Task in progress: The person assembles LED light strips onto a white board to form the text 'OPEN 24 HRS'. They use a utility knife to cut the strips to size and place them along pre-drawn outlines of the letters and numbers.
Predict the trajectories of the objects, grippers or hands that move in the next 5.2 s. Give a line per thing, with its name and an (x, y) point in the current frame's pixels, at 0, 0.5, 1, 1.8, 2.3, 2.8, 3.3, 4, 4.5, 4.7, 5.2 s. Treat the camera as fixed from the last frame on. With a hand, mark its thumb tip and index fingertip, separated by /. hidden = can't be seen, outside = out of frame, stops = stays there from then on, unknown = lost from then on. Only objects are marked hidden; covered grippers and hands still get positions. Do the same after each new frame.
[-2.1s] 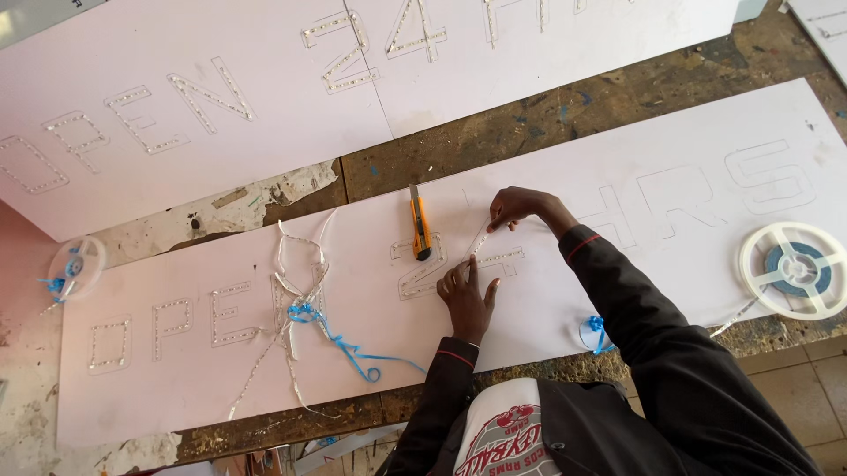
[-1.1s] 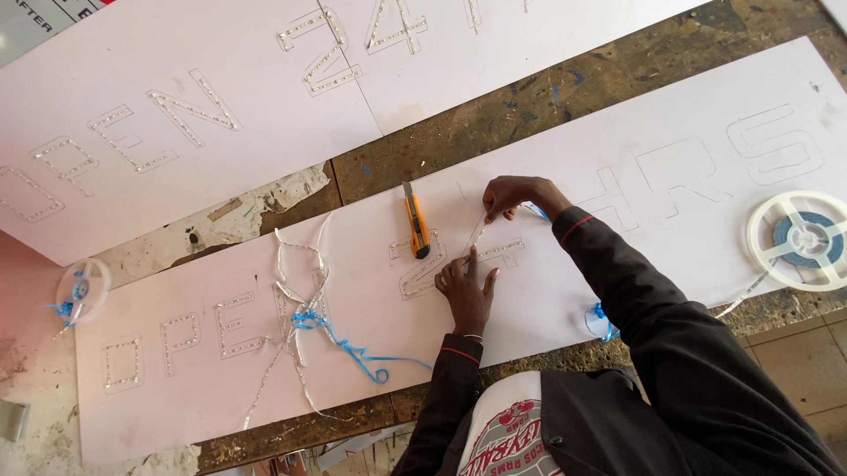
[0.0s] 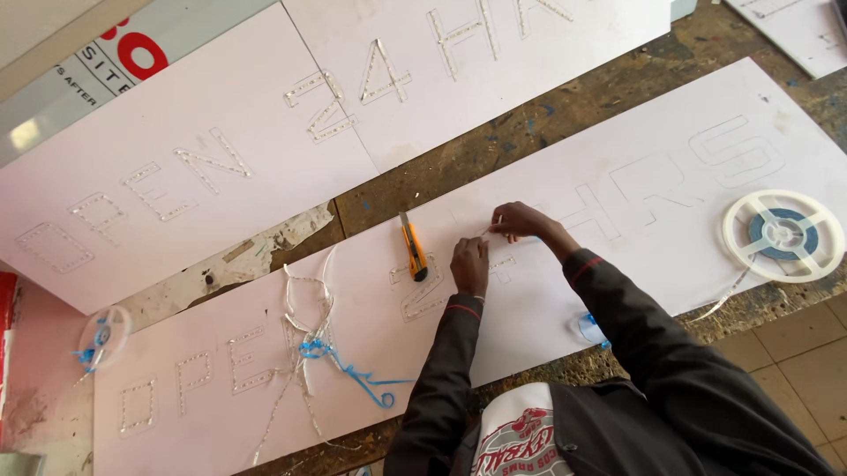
white LED strip with blue backing: (486, 234) (488, 243) (486, 246) (500, 264) (502, 269) (512, 287) (505, 283) (500, 269) (502, 275) (505, 276) (505, 285)
left hand: (487, 242)/(482, 241) (484, 232)/(486, 227) (484, 233)/(483, 234) (487, 231)/(483, 231) (488, 232)/(485, 233) (485, 233)/(482, 231) (488, 235)/(485, 233) (485, 235)/(483, 233) (494, 243)/(484, 233) (498, 247)/(485, 232) (501, 272)/(483, 241)
right hand: (487, 231)/(494, 229) (489, 236)/(485, 249) (482, 243)/(479, 254) (506, 280)/(503, 300) (505, 294)/(507, 316) (530, 325)/(542, 350) (521, 322)/(547, 313) (496, 276)/(503, 289) (508, 290)/(509, 307) stops

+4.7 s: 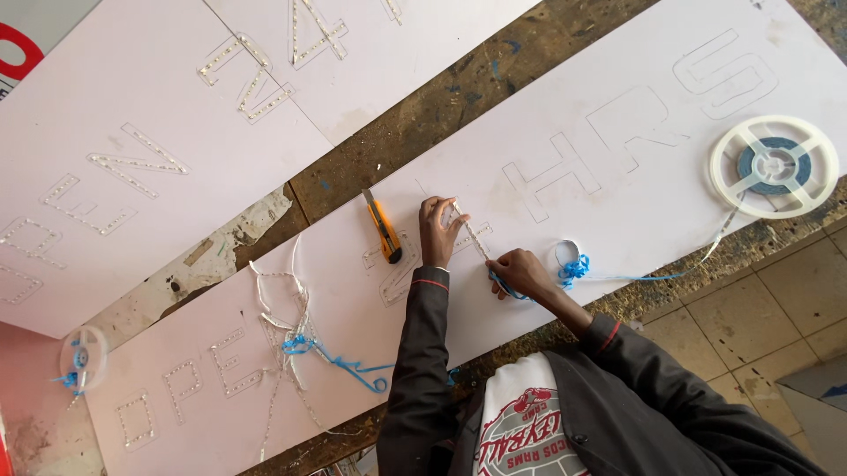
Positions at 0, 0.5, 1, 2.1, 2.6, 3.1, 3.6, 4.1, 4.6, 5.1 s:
orange utility knife: (383, 226) (383, 226) (383, 226) (377, 214) (536, 194) (515, 225) (513, 237) stops
white LED strip with blue backing: (482, 247) (483, 256) (486, 264) (488, 271) (491, 263) stops
left hand: (472, 216)/(456, 201) (478, 240)/(455, 212) (491, 261)/(449, 231) (502, 278)/(498, 282) (492, 267)/(489, 269) stops
right hand: (487, 262)/(490, 280) (484, 264)/(495, 282) (497, 277)/(515, 288) (366, 229)/(394, 211) (532, 205)/(519, 193) (522, 235)/(517, 231) (516, 243)/(518, 236) (518, 242)/(513, 237) (519, 242)/(507, 239) (523, 243)/(504, 238)

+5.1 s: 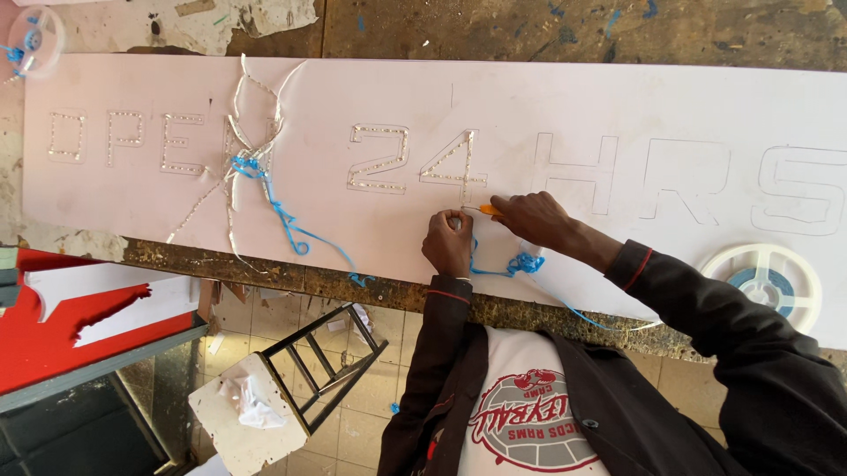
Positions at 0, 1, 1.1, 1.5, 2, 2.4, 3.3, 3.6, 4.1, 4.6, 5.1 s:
orange utility knife: (495, 210) (494, 208) (493, 209) (496, 211) (501, 207) (495, 208) (493, 209) (492, 211) (504, 210) (426, 179) (423, 173)
white LED strip with blue backing: (466, 219) (464, 216) (464, 217) (467, 220) (465, 218) (463, 220) (465, 219) (465, 218) (461, 228) (432, 231) (484, 253)
left hand: (462, 216)/(458, 219) (462, 216)/(459, 217) (462, 216)/(459, 217) (461, 217)/(458, 219) (462, 216)/(458, 219) (463, 216)/(460, 217) (463, 217)/(460, 218) (463, 217)/(459, 218) (461, 222)/(458, 225) (425, 232)/(417, 217) (472, 235)/(476, 233)
right hand: (502, 217)/(490, 201) (497, 215)/(493, 203) (495, 216)/(492, 204) (499, 218)/(492, 203) (505, 218)/(503, 206) (494, 218)/(499, 207) (493, 217)/(497, 207) (494, 217)/(496, 208) (505, 222)/(511, 212) (436, 202)/(431, 190) (492, 256)/(491, 253)

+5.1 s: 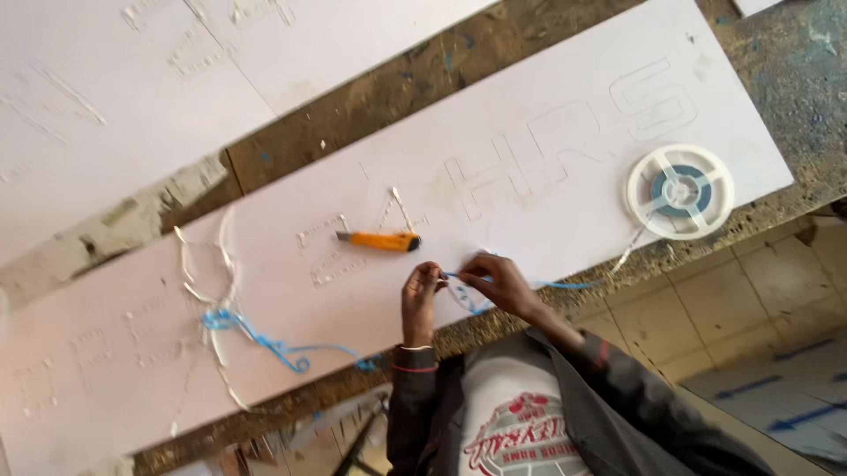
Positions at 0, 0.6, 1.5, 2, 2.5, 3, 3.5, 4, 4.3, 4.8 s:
white LED strip with blue backing: (453, 278) (542, 219) (454, 195) (457, 199) (458, 197) (458, 196) (462, 204) (476, 226) (479, 238) (489, 247)
left hand: (436, 269)/(438, 266) (417, 204)/(416, 197) (440, 159)/(438, 156) (445, 164)/(443, 162) (443, 167)/(444, 165) (443, 167)/(443, 165) (442, 168)/(436, 161) (467, 202)/(455, 180) (476, 216)/(456, 187) (473, 245)/(457, 229)
right hand: (459, 276)/(458, 274) (655, 227)/(670, 214) (457, 206)/(455, 216) (461, 211)/(461, 228) (465, 210)/(466, 227) (463, 212)/(465, 229) (471, 226)/(474, 246) (478, 247)/(480, 265) (483, 255)/(489, 274) (404, 255)/(407, 234)

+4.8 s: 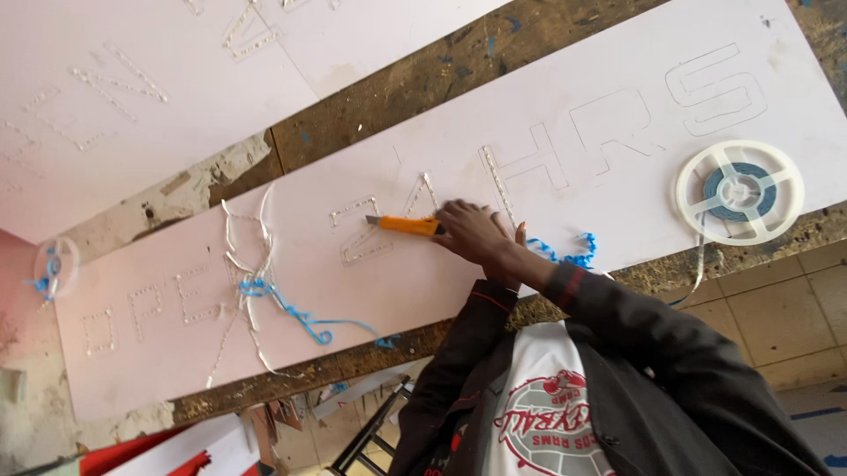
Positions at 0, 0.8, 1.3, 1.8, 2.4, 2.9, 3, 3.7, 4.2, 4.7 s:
orange utility knife: (408, 225) (627, 134) (550, 192) (539, 196) (540, 197) (538, 198) (539, 198) (543, 195) (537, 198) (537, 199)
left hand: (503, 235)/(488, 217) (518, 234)/(505, 230) (516, 218)/(516, 227) (514, 220)/(512, 225) stops
right hand: (431, 239)/(436, 219) (616, 164)/(595, 154) (554, 200)/(563, 194) (546, 201)/(554, 195) (546, 202)/(549, 196) (548, 200)/(545, 196) (549, 199)/(546, 194) (554, 193)/(551, 189) (548, 200)/(540, 194) (548, 201)/(540, 195)

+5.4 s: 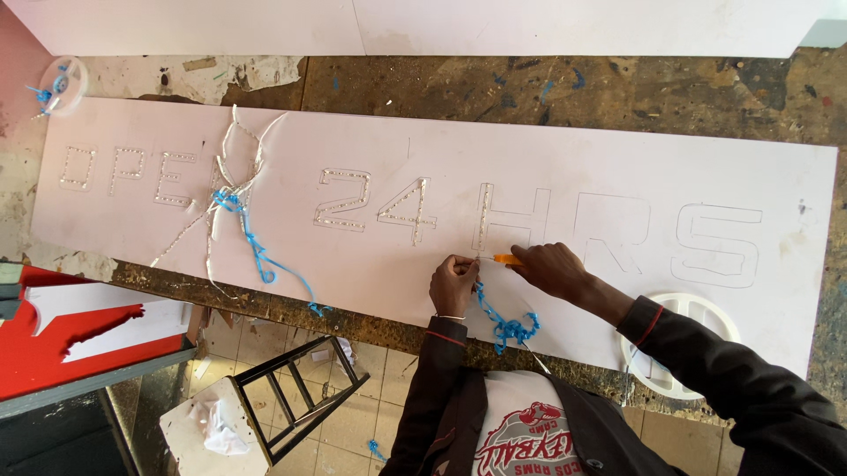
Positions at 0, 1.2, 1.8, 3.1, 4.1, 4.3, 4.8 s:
orange utility knife: (510, 259) (507, 283) (424, 251) stops
white LED strip with blue backing: (476, 272) (473, 311) (505, 285) (548, 222) (535, 240) (534, 240) (536, 260)
left hand: (478, 264)/(475, 265) (476, 293)/(467, 283) (498, 270)/(498, 275) (558, 197)/(563, 182) (543, 193)/(539, 185) (538, 196)/(537, 197) (544, 237)/(544, 194)
right hand: (514, 267)/(517, 261) (505, 291)/(515, 278) (496, 279)/(492, 281) (551, 236)/(535, 238) (526, 270)/(514, 290) (519, 268)/(511, 290) (524, 296)/(514, 301)

